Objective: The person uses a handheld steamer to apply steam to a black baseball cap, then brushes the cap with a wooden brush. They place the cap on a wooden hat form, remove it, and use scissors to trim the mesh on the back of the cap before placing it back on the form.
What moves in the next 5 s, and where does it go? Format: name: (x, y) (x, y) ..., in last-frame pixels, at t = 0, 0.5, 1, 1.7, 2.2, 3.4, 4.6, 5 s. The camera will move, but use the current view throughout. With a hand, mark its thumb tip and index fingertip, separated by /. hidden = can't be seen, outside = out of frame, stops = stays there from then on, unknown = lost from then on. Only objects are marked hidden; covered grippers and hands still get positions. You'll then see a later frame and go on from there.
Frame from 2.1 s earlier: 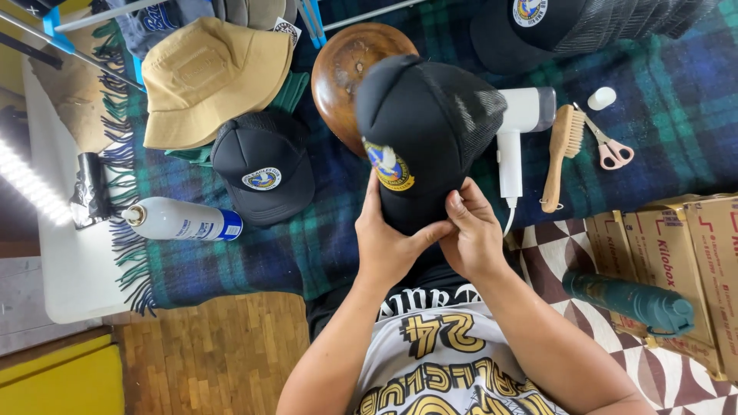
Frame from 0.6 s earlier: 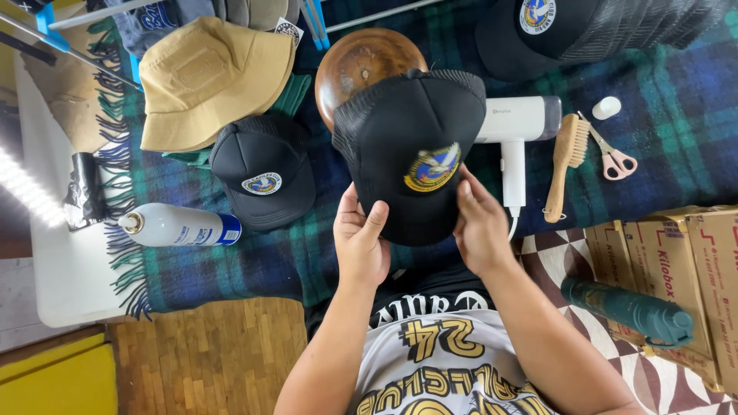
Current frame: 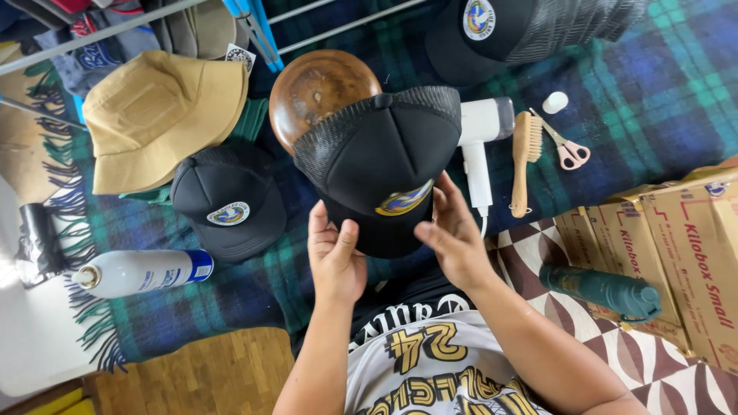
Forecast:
black mesh cap with yellow and blue patch: (381, 165) (427, 204) (485, 22) (489, 14) (494, 16) (462, 67) stops
black mesh cap with white and blue patch: (228, 202) (228, 202) (228, 202) (228, 202) (228, 202) (228, 202) (328, 197) (363, 209)
left hand: (349, 222)/(334, 197) (376, 220)/(370, 188) (339, 216)/(336, 215) (338, 213)/(336, 213) (337, 214)/(334, 213) (316, 212)/(319, 217) (378, 327)/(341, 267) (354, 235)/(352, 235)
right hand: (411, 232)/(437, 168) (487, 224)/(488, 156) (525, 9)/outside (475, 10)/outside (482, 8)/outside (374, 193)/(373, 176) (360, 249)/(343, 232) (396, 231)/(393, 227)

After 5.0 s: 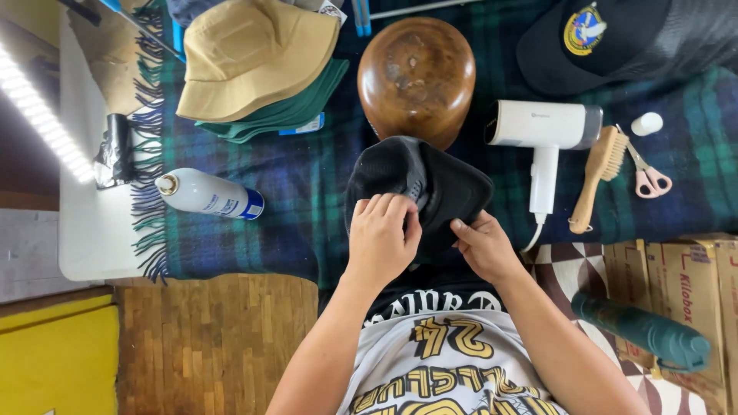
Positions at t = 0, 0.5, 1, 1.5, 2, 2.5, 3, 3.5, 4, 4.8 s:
black mesh cap with white and blue patch: (420, 194) (435, 196) (440, 183) (444, 179) (445, 180) (444, 182) (435, 204) (435, 202) (436, 209) (445, 205)
pink-handled scissors: (642, 167) (642, 167) (642, 167) (642, 167) (642, 167) (642, 167) (642, 167) (627, 178) (637, 197) (477, 224)
left hand: (416, 210)/(415, 210) (390, 192)/(380, 174) (417, 205)/(414, 199) (413, 211)/(408, 208) (414, 217)/(408, 204) (425, 220)/(409, 205) (410, 217)/(393, 216) (409, 224)/(399, 210) (416, 209)/(402, 166) (444, 211)/(437, 185)
right hand: (450, 221)/(449, 217) (474, 212)/(484, 204) (443, 202)/(430, 201) (435, 184)/(432, 198) (436, 190)/(433, 203) (409, 206)/(419, 198) (518, 202)/(515, 190) (645, 202)/(648, 186) (638, 214)/(644, 221) (452, 258)/(469, 215)

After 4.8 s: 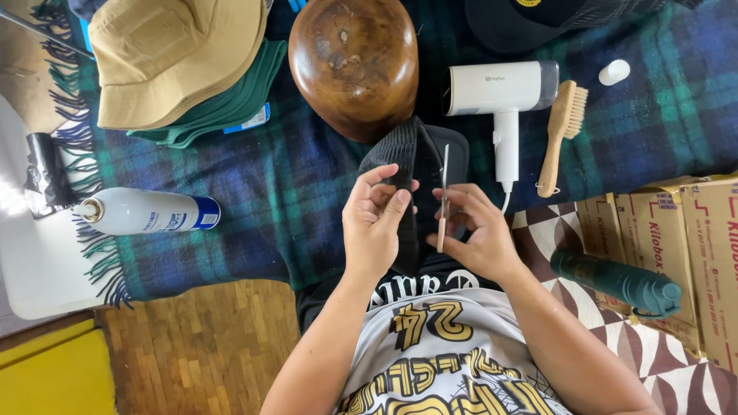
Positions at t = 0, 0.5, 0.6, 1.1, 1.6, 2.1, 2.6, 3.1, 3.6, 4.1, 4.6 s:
black mesh cap with white and blue patch: (415, 179) (425, 174) (433, 171) (475, 172) (481, 180) (479, 176) (460, 178) (447, 175) (458, 178) (465, 176) (475, 177)
pink-handled scissors: (443, 202) (466, 173) (477, 176) (529, 214) (538, 208) (548, 233) (505, 233) (473, 237) (477, 246) (505, 242) (508, 239)
left hand: (407, 192)/(397, 165) (407, 178)/(404, 167) (417, 174)/(409, 173) (525, 155)/(506, 159) (525, 149)/(508, 153) (485, 162)/(477, 164) (453, 173)/(446, 178) (431, 177)/(425, 181) (437, 187)/(431, 180) (446, 176)/(457, 170) (472, 175)/(469, 165)
right hand: (426, 238)/(437, 190) (444, 200)/(453, 160) (452, 215)/(461, 169) (475, 242)/(502, 205) (495, 240)/(507, 209) (529, 282)/(510, 237) (516, 287)/(471, 251) (488, 289)/(445, 252) (489, 297)/(450, 257) (514, 294)/(468, 258) (512, 290)/(470, 254)

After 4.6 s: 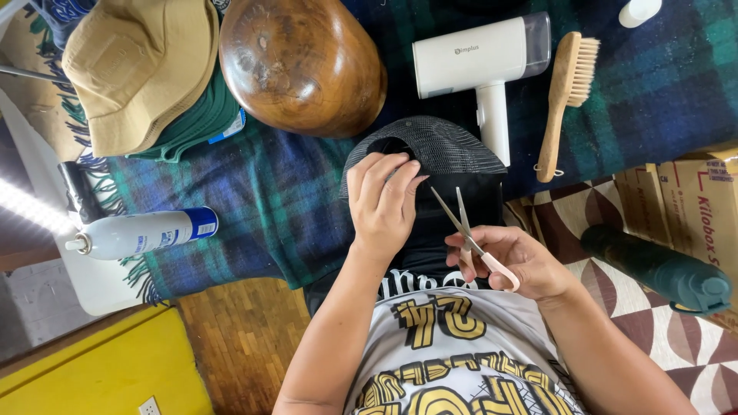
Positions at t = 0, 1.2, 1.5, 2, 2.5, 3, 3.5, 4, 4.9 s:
black mesh cap with white and blue patch: (429, 171) (431, 175) (433, 174) (435, 176) (433, 179) (436, 180) (444, 181) (443, 182) (429, 183)
pink-handled scissors: (470, 240) (465, 239) (463, 240) (454, 242) (437, 233) (437, 230) (467, 229) (491, 203) (518, 214)
left hand: (425, 169)/(420, 158) (412, 176)/(413, 178) (414, 179)/(416, 183) (419, 190)/(417, 193) (410, 194)/(412, 197) (416, 195)/(415, 198) (383, 232)/(389, 243) (306, 209)/(305, 233) (421, 195)/(400, 159)
right hand: (493, 287)/(453, 244) (493, 287)/(450, 245) (492, 284)/(444, 242) (475, 286)/(440, 239) (451, 273)/(431, 230) (443, 271)/(427, 223) (484, 274)/(441, 217) (515, 261)/(458, 192) (523, 279)/(495, 182)

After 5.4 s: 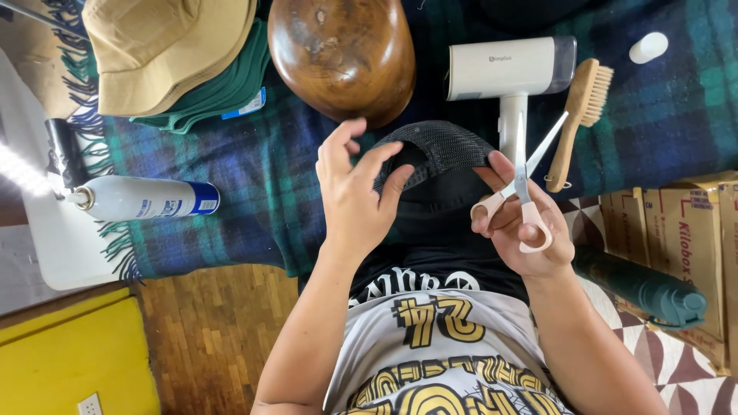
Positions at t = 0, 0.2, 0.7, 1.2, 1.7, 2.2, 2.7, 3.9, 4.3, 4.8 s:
black mesh cap with white and blue patch: (431, 173) (437, 173) (438, 176) (431, 176) (432, 173) (431, 173) (414, 175) (361, 172) (350, 177) (363, 169)
pink-handled scissors: (520, 184) (518, 187) (515, 194) (489, 229) (486, 209) (480, 208) (457, 192) (361, 226) (363, 227) (363, 234)
left hand: (412, 160)/(398, 145) (419, 149)/(408, 143) (422, 166)/(424, 166) (429, 184)/(432, 179) (442, 190)/(444, 189) (409, 174)/(413, 172) (417, 197)/(415, 203) (315, 179)/(318, 177) (326, 182)/(326, 184) (354, 196)/(355, 193)
right hand: (524, 234)/(498, 153) (525, 236)/(499, 155) (510, 240)/(506, 158) (523, 259)/(488, 219) (530, 233)/(497, 206) (508, 247)/(488, 206) (462, 235)/(448, 157) (412, 259)/(390, 219) (427, 255)/(406, 225) (408, 258)/(399, 229)

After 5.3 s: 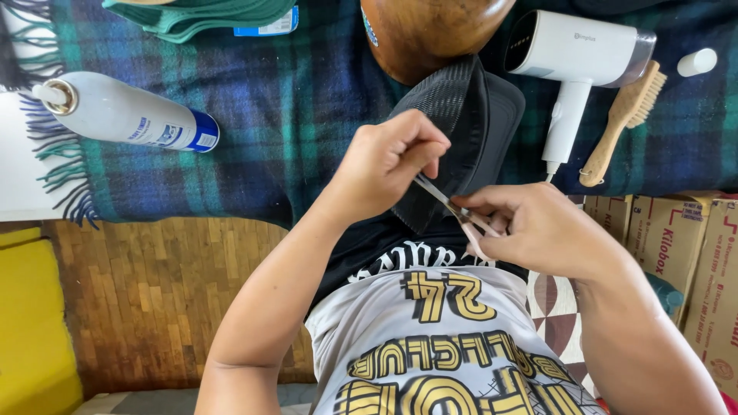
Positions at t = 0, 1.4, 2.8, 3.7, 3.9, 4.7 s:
black mesh cap with white and blue patch: (457, 138) (469, 150) (429, 128) (411, 179) (412, 180) outside
pink-handled scissors: (457, 211) (637, 150) (679, 131) stops
left hand: (439, 150)/(438, 152) (464, 185)/(411, 126) (307, 121)/(295, 123) (401, 182)/(424, 176) (403, 178)/(414, 182) outside
right hand: (479, 244)/(461, 216) (567, 168)/(593, 175) (490, 190)/(498, 176) (438, 164)/(426, 168) (431, 172)/(423, 178) (534, 70)/(537, 8)

